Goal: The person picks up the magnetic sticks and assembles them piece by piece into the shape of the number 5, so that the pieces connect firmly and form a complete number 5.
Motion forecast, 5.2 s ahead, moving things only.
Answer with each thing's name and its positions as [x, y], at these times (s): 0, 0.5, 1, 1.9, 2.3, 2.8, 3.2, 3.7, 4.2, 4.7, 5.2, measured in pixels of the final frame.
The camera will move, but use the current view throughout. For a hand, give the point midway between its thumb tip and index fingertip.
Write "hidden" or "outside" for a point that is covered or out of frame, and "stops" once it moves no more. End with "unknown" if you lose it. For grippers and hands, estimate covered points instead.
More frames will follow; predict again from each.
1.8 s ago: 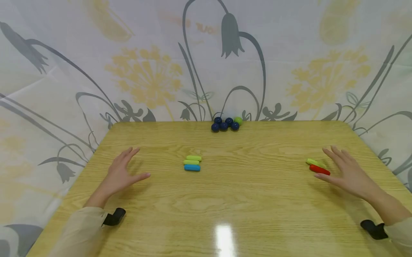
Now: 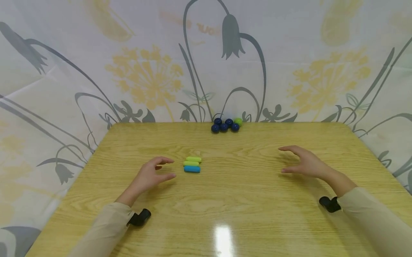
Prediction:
light blue magnetic stick: [192, 169] [192, 169] [192, 169] [193, 170] [195, 174] [203, 175] [213, 174] [224, 176] [228, 176] [229, 174] [229, 170]
dark blue magnetic ball: [235, 128] [235, 128] [235, 128] [235, 128] [235, 128] [235, 128] [235, 128] [235, 128] [237, 131] [241, 138] [245, 144]
left hand: [178, 168] [186, 170] [189, 170] [196, 170] [198, 173] [205, 176] [215, 175] [226, 176] [230, 175] [231, 173] [231, 169]
right hand: [281, 159] [273, 156] [265, 154] [255, 149] [251, 145] [247, 140] [244, 138] [240, 133] [238, 131] [241, 138] [244, 144]

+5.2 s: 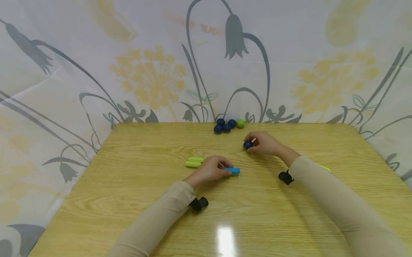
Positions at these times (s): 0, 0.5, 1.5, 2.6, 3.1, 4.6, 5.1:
dark blue magnetic ball: [248, 145] [249, 154] [250, 168] stops
dark blue magnetic ball: [218, 129] [218, 129] [218, 129] [218, 129] [218, 129] [221, 138] [221, 144]
left hand: [234, 170] [235, 166] [239, 166] [227, 142] [223, 134] [227, 137] [226, 142]
right hand: [247, 145] [249, 154] [249, 168] stops

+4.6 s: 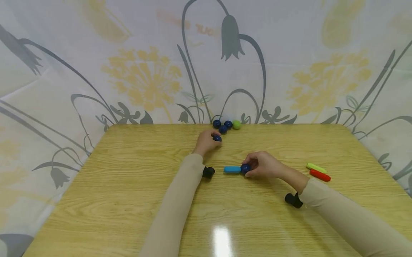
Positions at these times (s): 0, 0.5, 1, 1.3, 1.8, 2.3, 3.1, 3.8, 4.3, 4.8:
dark blue magnetic ball: [217, 139] [217, 145] [219, 152] [218, 158] [216, 166] [218, 170] stops
yellow-green magnetic stick: [190, 168] [190, 168] [190, 168] [190, 168] [190, 168] [190, 168] [190, 168] [189, 169] [192, 174] [200, 178]
left hand: [223, 139] [223, 144] [225, 152] [224, 157] [222, 167] [224, 169] [205, 165] [196, 169] [197, 172] [205, 173]

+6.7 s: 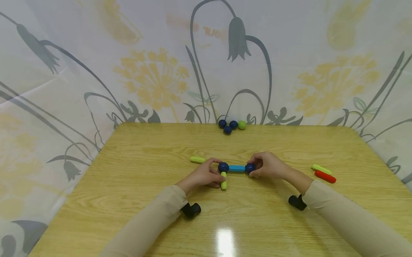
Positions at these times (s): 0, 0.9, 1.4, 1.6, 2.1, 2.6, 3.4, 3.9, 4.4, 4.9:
green magnetic ball: [242, 125] [242, 125] [242, 125] [242, 125] [241, 127] [247, 137] [253, 152] [249, 164] [241, 179] [229, 192]
right hand: [250, 170] [251, 153] [246, 137] [245, 132] [244, 130] [247, 137] [252, 152] [248, 164] [240, 179] [231, 192]

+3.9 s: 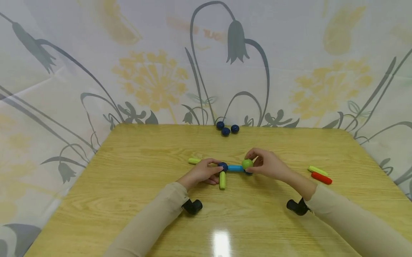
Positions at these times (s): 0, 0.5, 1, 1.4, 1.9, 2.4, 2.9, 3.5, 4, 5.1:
green magnetic ball: [247, 165] [239, 180] [228, 193] [224, 194] stops
red magnetic stick: [321, 178] [321, 178] [321, 178] [321, 178] [321, 178] [321, 178] [321, 178] [321, 178] [321, 178] [313, 185]
right hand: [247, 165] [238, 180] [229, 193] [228, 193] [244, 187] [264, 183] [279, 182] [299, 179] [312, 179] [312, 185]

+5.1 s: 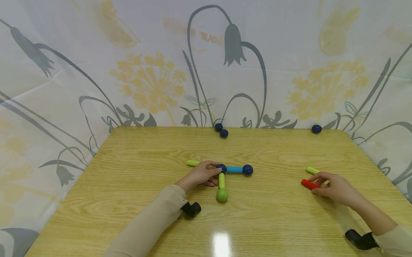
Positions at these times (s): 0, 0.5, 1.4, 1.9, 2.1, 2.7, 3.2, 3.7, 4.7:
red magnetic stick: [311, 186] [295, 186] [268, 187] [253, 191] [247, 193] [237, 195] stops
left hand: [222, 166] [222, 166] [222, 166] [222, 166] [222, 166] [222, 166] [221, 167] [221, 174] [225, 187]
right hand: [310, 186] [294, 186] [267, 187] [254, 191] [247, 193] [237, 195] [239, 195] [254, 188] [286, 170]

